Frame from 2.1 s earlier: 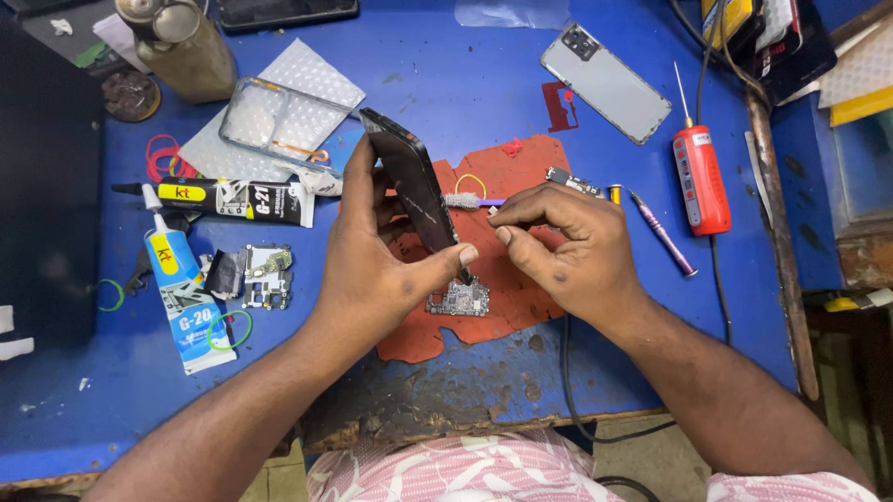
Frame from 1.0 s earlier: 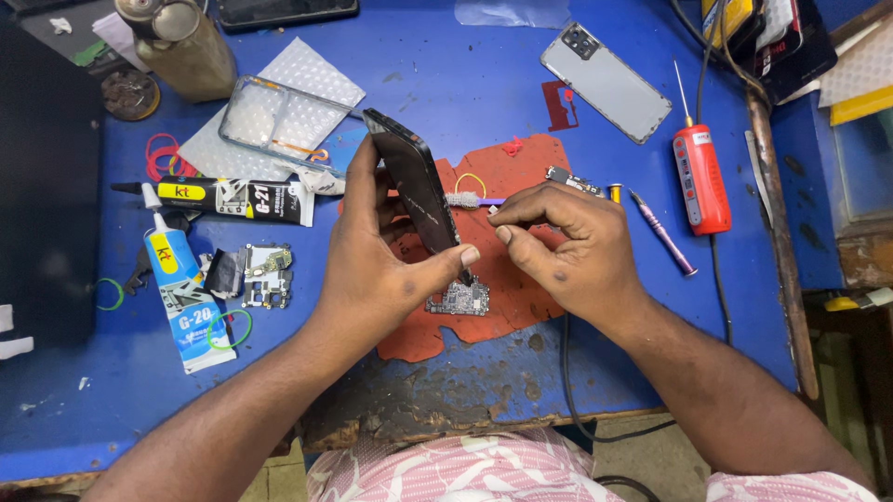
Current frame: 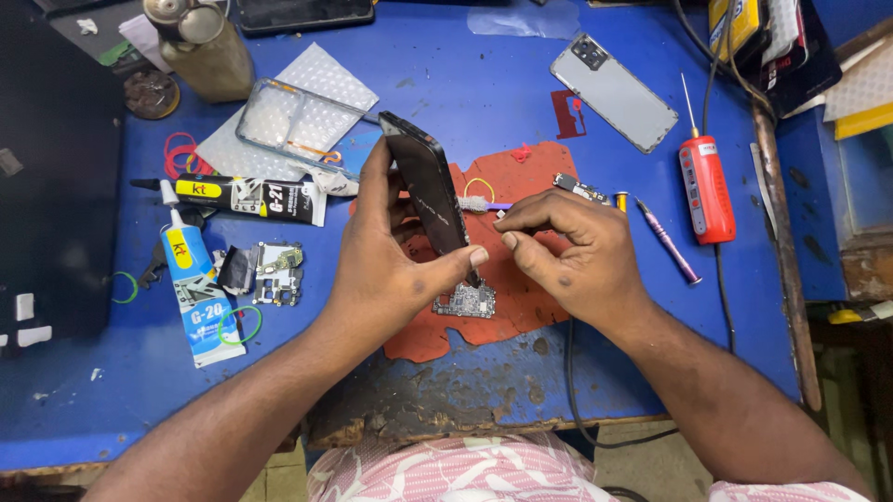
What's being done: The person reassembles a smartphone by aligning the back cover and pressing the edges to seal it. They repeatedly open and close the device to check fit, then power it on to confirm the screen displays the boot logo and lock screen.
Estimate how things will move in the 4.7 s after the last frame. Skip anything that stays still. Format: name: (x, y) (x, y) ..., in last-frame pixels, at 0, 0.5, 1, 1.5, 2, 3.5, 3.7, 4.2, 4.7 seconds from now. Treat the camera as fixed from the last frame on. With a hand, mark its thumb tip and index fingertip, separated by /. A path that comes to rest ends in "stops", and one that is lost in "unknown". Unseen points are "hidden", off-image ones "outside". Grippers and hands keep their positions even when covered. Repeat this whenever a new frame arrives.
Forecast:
black Vivo smartphone: (430, 191) (432, 191) (430, 189) (429, 190) (429, 191) (456, 163) (454, 165) stops
left hand: (481, 254)/(409, 134) (481, 253)/(402, 133) (481, 252)/(397, 132) (479, 253)/(400, 135) (480, 250)/(394, 132) (438, 221)/(398, 121) stops
right hand: (512, 239)/(510, 227) (511, 244)/(507, 232) (509, 246)/(505, 232) (508, 246)/(504, 232) (475, 295)/(477, 226) (505, 240)/(495, 195) stops

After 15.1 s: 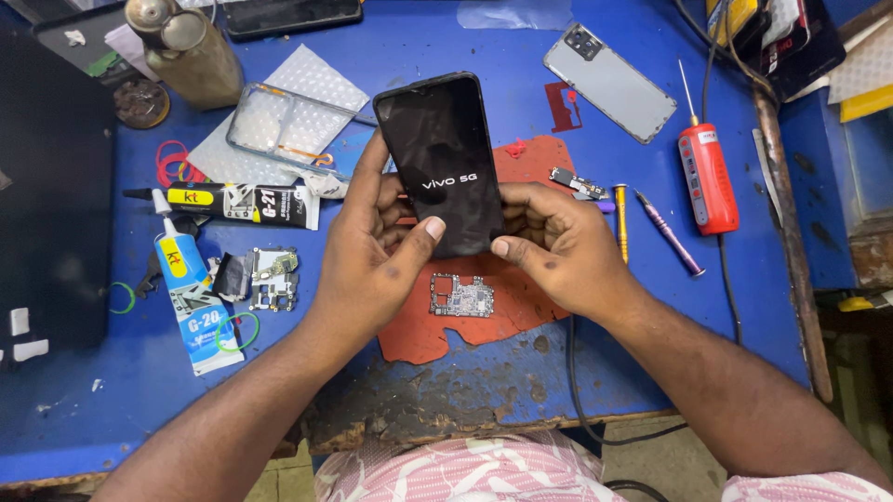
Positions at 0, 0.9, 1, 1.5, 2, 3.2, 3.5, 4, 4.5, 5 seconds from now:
black Vivo smartphone: (441, 167) (450, 166) (459, 160) (466, 158) (465, 162) (416, 145) (417, 146) (414, 137) (404, 137) (402, 139)
black charging cable: (573, 383) (573, 383) (573, 383) (573, 383) (573, 383) (568, 354) (571, 353) (566, 350) (569, 353) (557, 353)
left hand: (436, 226)/(387, 124) (440, 230)/(398, 128) (445, 233)/(402, 131) (440, 225)/(455, 181) (436, 222)/(455, 187) (426, 201)/(417, 147) (428, 201)/(417, 148) (433, 197)/(411, 132) (424, 193)/(400, 126) (426, 203)/(398, 130)
right hand: (498, 246)/(484, 197) (502, 244)/(494, 199) (508, 237)/(498, 195) (505, 242)/(495, 197) (504, 242)/(495, 196) (508, 228)/(521, 217) (511, 232)/(524, 217) (509, 233)/(503, 206) (512, 250)/(505, 236) (501, 256)/(497, 239)

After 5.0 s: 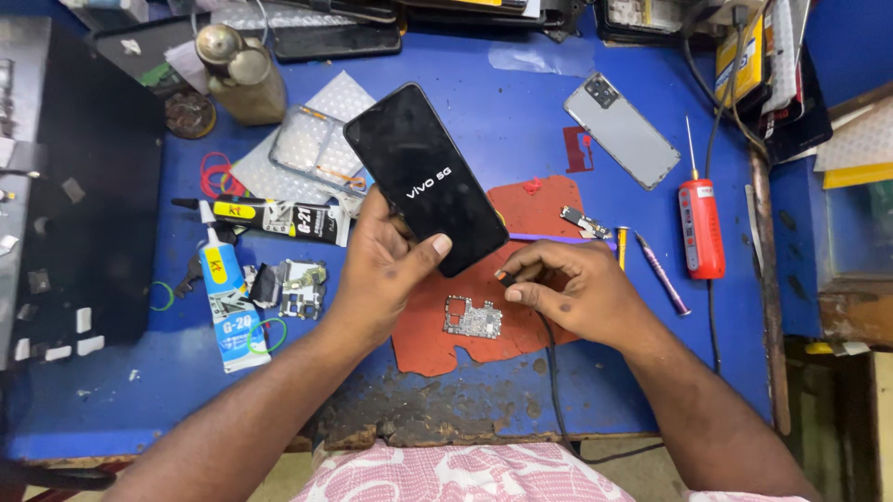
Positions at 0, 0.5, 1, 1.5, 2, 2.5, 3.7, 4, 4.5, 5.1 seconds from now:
right hand: (509, 291)/(506, 274) (513, 282)/(510, 265) (512, 281)/(511, 252) (512, 280)/(512, 257) stops

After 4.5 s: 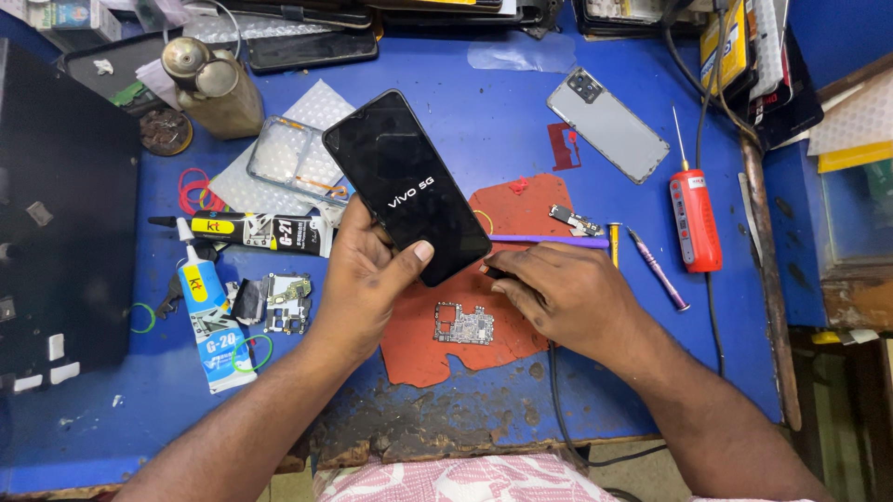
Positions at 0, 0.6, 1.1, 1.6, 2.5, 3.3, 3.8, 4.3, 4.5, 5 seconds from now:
right hand: (497, 287)/(497, 264) (497, 288)/(497, 265) (499, 289)/(497, 265) (497, 289)/(498, 266) (497, 290)/(498, 267) (499, 289)/(499, 266) (497, 292)/(495, 267) (494, 296)/(497, 279) (494, 296)/(497, 289) (492, 296)/(495, 289)

